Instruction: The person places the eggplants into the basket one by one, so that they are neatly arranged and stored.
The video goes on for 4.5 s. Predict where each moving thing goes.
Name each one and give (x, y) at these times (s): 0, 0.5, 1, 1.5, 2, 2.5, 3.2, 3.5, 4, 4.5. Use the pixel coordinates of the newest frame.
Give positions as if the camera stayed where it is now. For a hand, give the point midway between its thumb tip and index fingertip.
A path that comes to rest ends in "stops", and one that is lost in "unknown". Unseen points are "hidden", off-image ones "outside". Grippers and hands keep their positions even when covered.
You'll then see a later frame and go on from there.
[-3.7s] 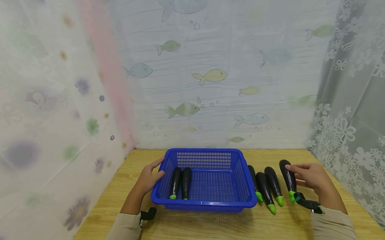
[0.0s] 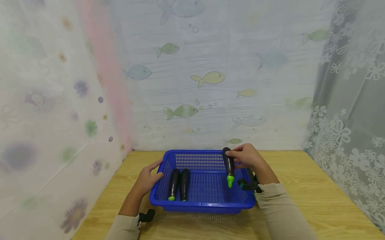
dark purple eggplant with green stem: (229, 165) (220, 171) (213, 175) (210, 179) (205, 179) (202, 181) (196, 182) stops
right hand: (226, 153) (217, 159) (211, 163) (208, 166) (205, 167) (202, 170) (197, 171) stops

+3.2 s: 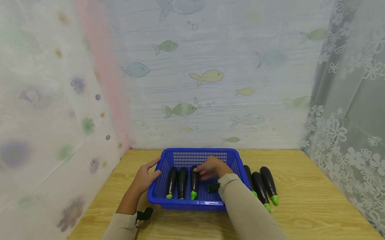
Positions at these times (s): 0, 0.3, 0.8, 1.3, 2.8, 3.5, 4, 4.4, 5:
right hand: (195, 170) (194, 171) (193, 171) (194, 171) (195, 156) (211, 150) (231, 150) (247, 153) (256, 160)

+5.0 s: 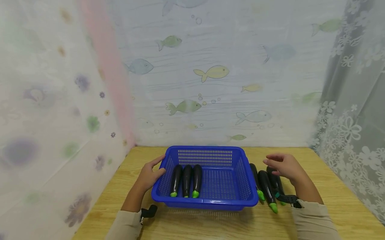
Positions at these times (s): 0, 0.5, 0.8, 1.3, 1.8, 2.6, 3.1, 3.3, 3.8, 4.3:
dark purple eggplant with green stem: (276, 183) (276, 183) (278, 184) (283, 183) (286, 183) (284, 180) (281, 175) (281, 173) (276, 167) (267, 161)
right hand: (262, 159) (269, 162) (272, 164) (280, 167) (282, 170) (282, 166) (281, 163) (280, 161) (275, 153) (268, 146)

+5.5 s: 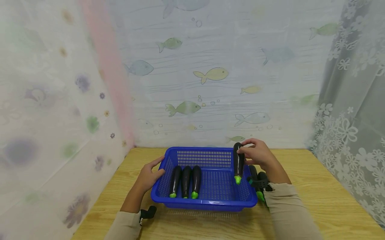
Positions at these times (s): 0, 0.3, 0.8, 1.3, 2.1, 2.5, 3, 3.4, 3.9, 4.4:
dark purple eggplant with green stem: (238, 162) (232, 162) (224, 166) (214, 172) (209, 178) (207, 180) (205, 181) stops
right hand: (238, 147) (231, 147) (222, 152) (214, 158) (210, 166) (208, 168) (207, 171) (206, 171) (206, 170) (207, 168)

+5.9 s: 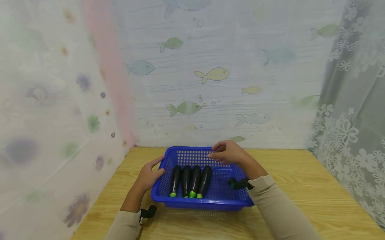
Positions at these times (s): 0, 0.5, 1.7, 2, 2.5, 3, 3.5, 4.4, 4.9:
right hand: (209, 153) (219, 152) (254, 154) (262, 157) (270, 164) (274, 176) (273, 178) (266, 180) (266, 179)

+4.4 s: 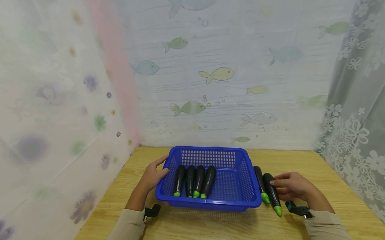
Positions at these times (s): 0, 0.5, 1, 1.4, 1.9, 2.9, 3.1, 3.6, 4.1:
dark purple eggplant with green stem: (272, 192) (272, 192) (276, 189) (277, 186) (278, 180) (276, 171) (273, 166) (261, 162) (248, 161)
right hand: (271, 181) (271, 180) (276, 176) (277, 173) (278, 167) (278, 158) (272, 153) (259, 150) (247, 150)

